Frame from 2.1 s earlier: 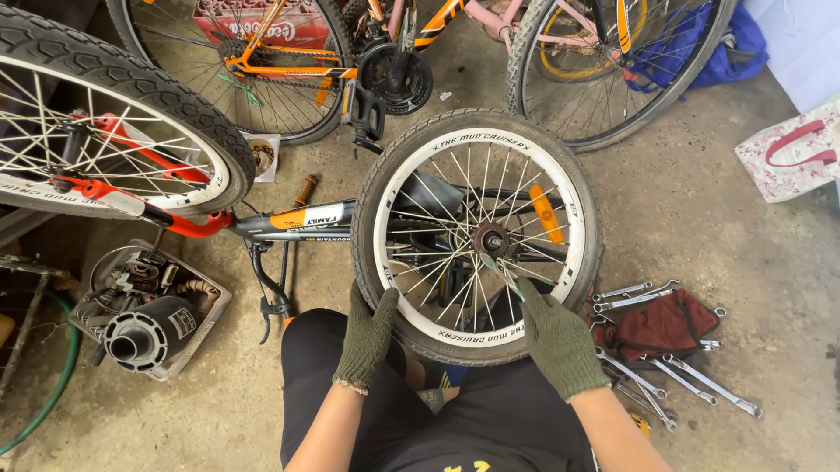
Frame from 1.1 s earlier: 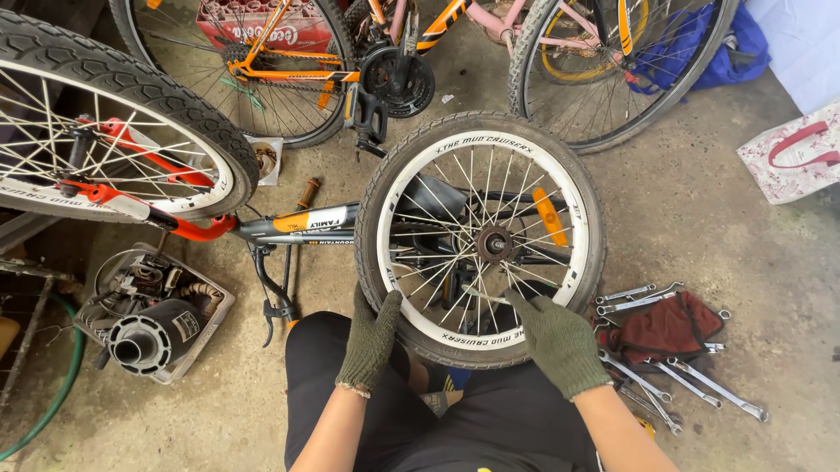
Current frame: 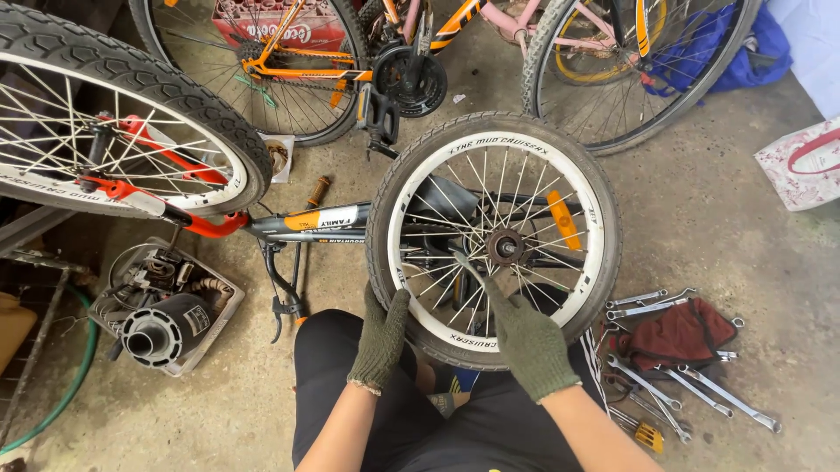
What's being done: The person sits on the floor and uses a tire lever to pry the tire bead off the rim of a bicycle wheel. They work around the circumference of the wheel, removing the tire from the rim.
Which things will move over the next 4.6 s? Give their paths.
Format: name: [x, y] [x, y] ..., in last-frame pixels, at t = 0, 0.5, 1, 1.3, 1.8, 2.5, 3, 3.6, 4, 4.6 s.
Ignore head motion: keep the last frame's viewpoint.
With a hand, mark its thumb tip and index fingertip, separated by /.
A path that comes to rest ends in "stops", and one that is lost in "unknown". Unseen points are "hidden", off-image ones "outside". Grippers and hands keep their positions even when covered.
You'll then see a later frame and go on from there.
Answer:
green and white toothbrush: [480, 278] [486, 292] [489, 288] [489, 282] [488, 290] [507, 286] [481, 292] [460, 311] [460, 305] [440, 308]
right hand: [497, 316]/[492, 272] [501, 321]/[496, 287] [501, 318]/[496, 277] [505, 311]/[497, 276] [501, 319]/[500, 282] [519, 314]/[519, 297] [493, 315]/[501, 311] [478, 340]/[489, 337] [470, 328]/[481, 340] [446, 327]/[459, 340]

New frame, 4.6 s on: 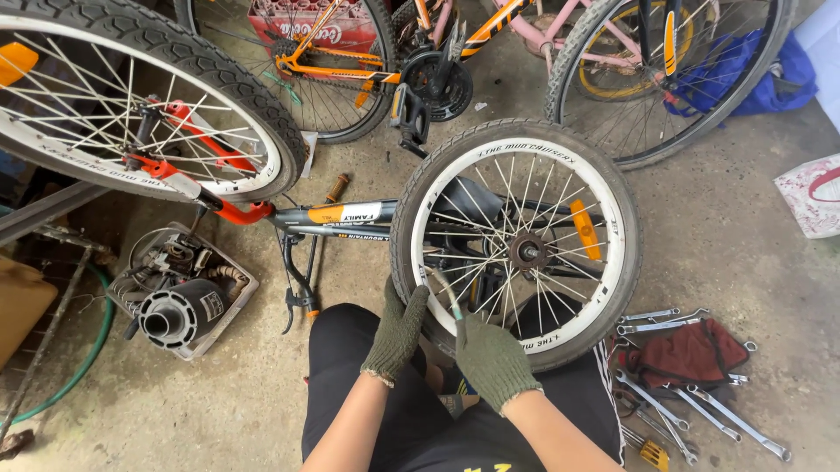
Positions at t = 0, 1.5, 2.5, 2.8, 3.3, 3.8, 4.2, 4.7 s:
green and white toothbrush: [454, 307] [525, 343] [541, 334] [544, 298] [545, 297] [558, 292] [553, 290] [542, 288]
left hand: [424, 290]/[409, 271] [419, 292]/[402, 270] [432, 274]/[392, 267] [433, 277]/[393, 266] [431, 277]/[391, 268] [431, 282]/[389, 272] [431, 278]/[389, 271] [418, 290]/[402, 272]
right hand: [459, 326]/[472, 339] [534, 354]/[547, 358] [565, 344]/[567, 335] [564, 310]/[580, 308] [558, 306]/[573, 321] [568, 319]/[570, 296] [570, 325]/[572, 307] [552, 312]/[559, 292]

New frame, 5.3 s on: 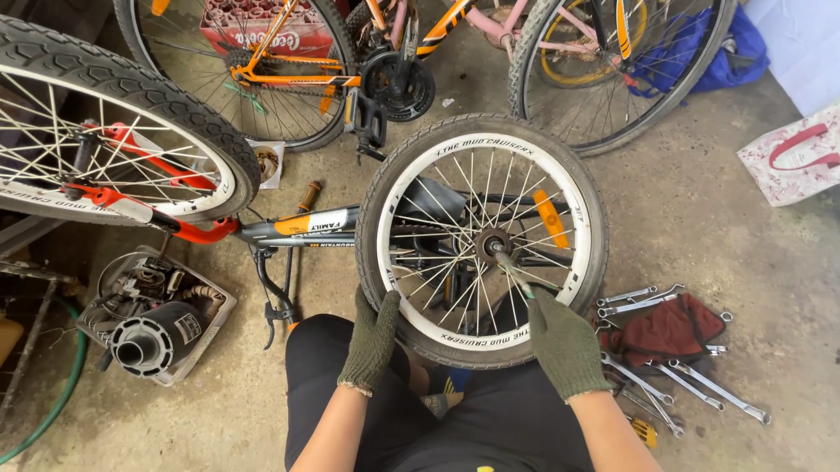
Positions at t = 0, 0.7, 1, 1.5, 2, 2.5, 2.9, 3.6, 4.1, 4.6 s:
green and white toothbrush: [522, 286] [505, 269] [515, 289] [510, 272] [514, 283] [505, 269] [514, 281] [509, 271] stops
left hand: [393, 299]/[377, 278] [402, 281]/[363, 275] [401, 282]/[364, 276] [399, 280]/[362, 275] [392, 295]/[376, 277] [392, 298]/[377, 279] [392, 297]/[377, 279] [395, 298]/[376, 280] [393, 298]/[376, 279] [403, 284]/[365, 276]
right hand: [533, 311]/[539, 294] [514, 306]/[508, 282] [518, 315]/[523, 307] [513, 293]/[516, 288] [516, 309]/[520, 309] [505, 291]/[510, 293] [516, 305]/[522, 306] [509, 296]/[517, 290] [505, 295]/[510, 298] [504, 290]/[512, 287]

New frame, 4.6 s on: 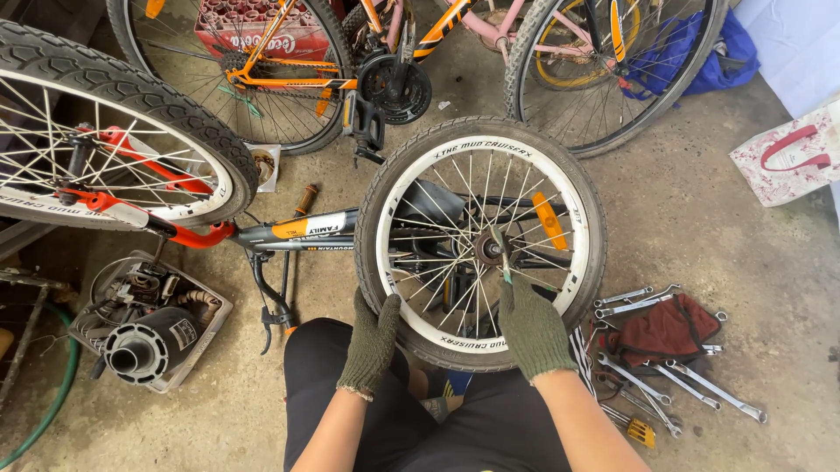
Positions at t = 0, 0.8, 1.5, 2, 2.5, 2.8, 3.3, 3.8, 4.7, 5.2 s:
green and white toothbrush: [505, 269] [503, 278] [505, 280] [504, 284] [536, 306] [502, 270] [523, 296] [509, 296] [504, 277] [510, 291]
left hand: [402, 284]/[364, 277] [394, 298]/[374, 279] [401, 286]/[364, 278] [392, 298]/[372, 279] [393, 299]/[373, 280] [404, 284]/[365, 275] [392, 298]/[371, 280] [393, 297]/[372, 280] [394, 298]/[373, 279] [402, 283]/[363, 276]
right hand: [504, 290]/[512, 287] [507, 299]/[514, 307] [512, 305]/[519, 303] [513, 301]/[517, 282] [544, 329]/[548, 321] [525, 306]/[519, 280] [538, 329]/[533, 310] [518, 332]/[517, 313] [515, 314]/[513, 294] [517, 318]/[527, 332]

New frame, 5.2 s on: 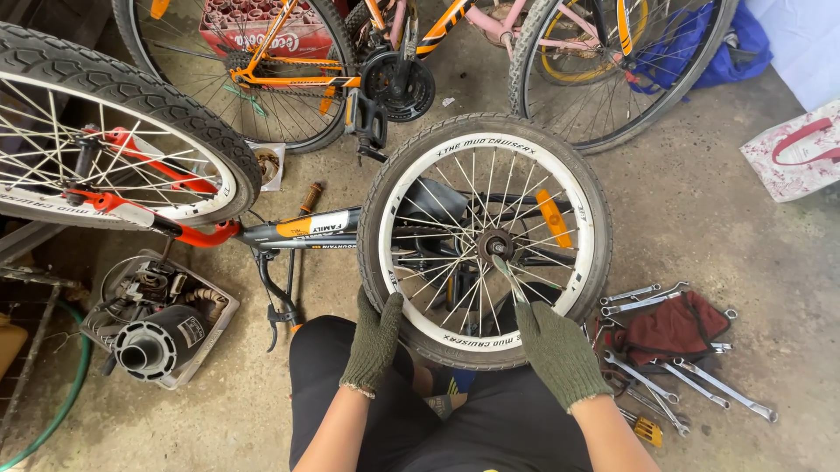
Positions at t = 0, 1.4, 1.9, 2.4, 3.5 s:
green and white toothbrush: [516, 290] [499, 270] [528, 302] [528, 276] [549, 278]
left hand: [407, 281]/[369, 274] [408, 278]/[368, 273] [401, 309]/[415, 267] [435, 295]/[433, 252] [430, 289]/[426, 250]
right hand: [522, 316]/[532, 331] [495, 285]/[509, 306] [531, 325]/[538, 329] [532, 294]/[531, 281] [549, 297]/[551, 309]

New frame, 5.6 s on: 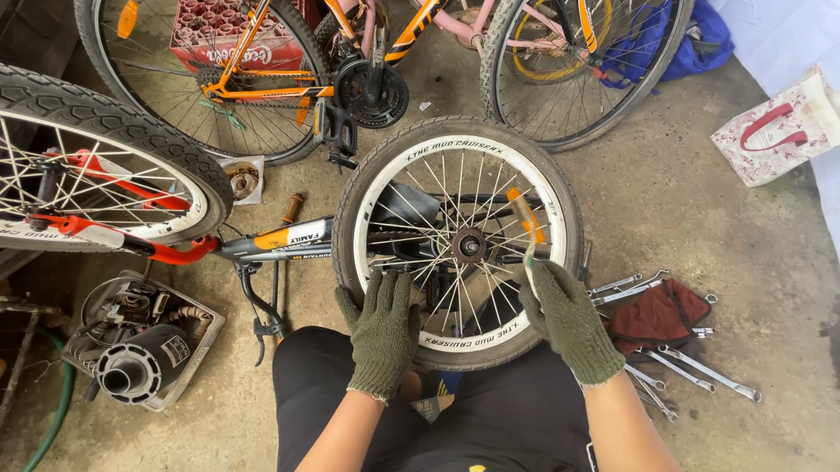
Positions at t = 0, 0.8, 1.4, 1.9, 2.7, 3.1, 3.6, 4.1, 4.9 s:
green and white toothbrush: [530, 254] [476, 199] [520, 206] [531, 203] [525, 203] [482, 197] [362, 268] [338, 323] [281, 453]
left hand: [411, 297]/[407, 266] [467, 351]/[467, 308] [452, 338]/[458, 329] [446, 322]/[460, 320] [450, 334]/[466, 295] [469, 341]/[488, 327] [463, 345]/[485, 331] [449, 357]/[474, 343] [467, 364]/[481, 351]
right hand: [541, 277]/[528, 277] [487, 191]/[473, 196] [517, 192]/[508, 197] [516, 202]/[512, 196] [512, 203]/[498, 202] [464, 202]/[448, 202] [370, 275]/[367, 271] [346, 352]/[350, 351] [312, 461]/[318, 456]

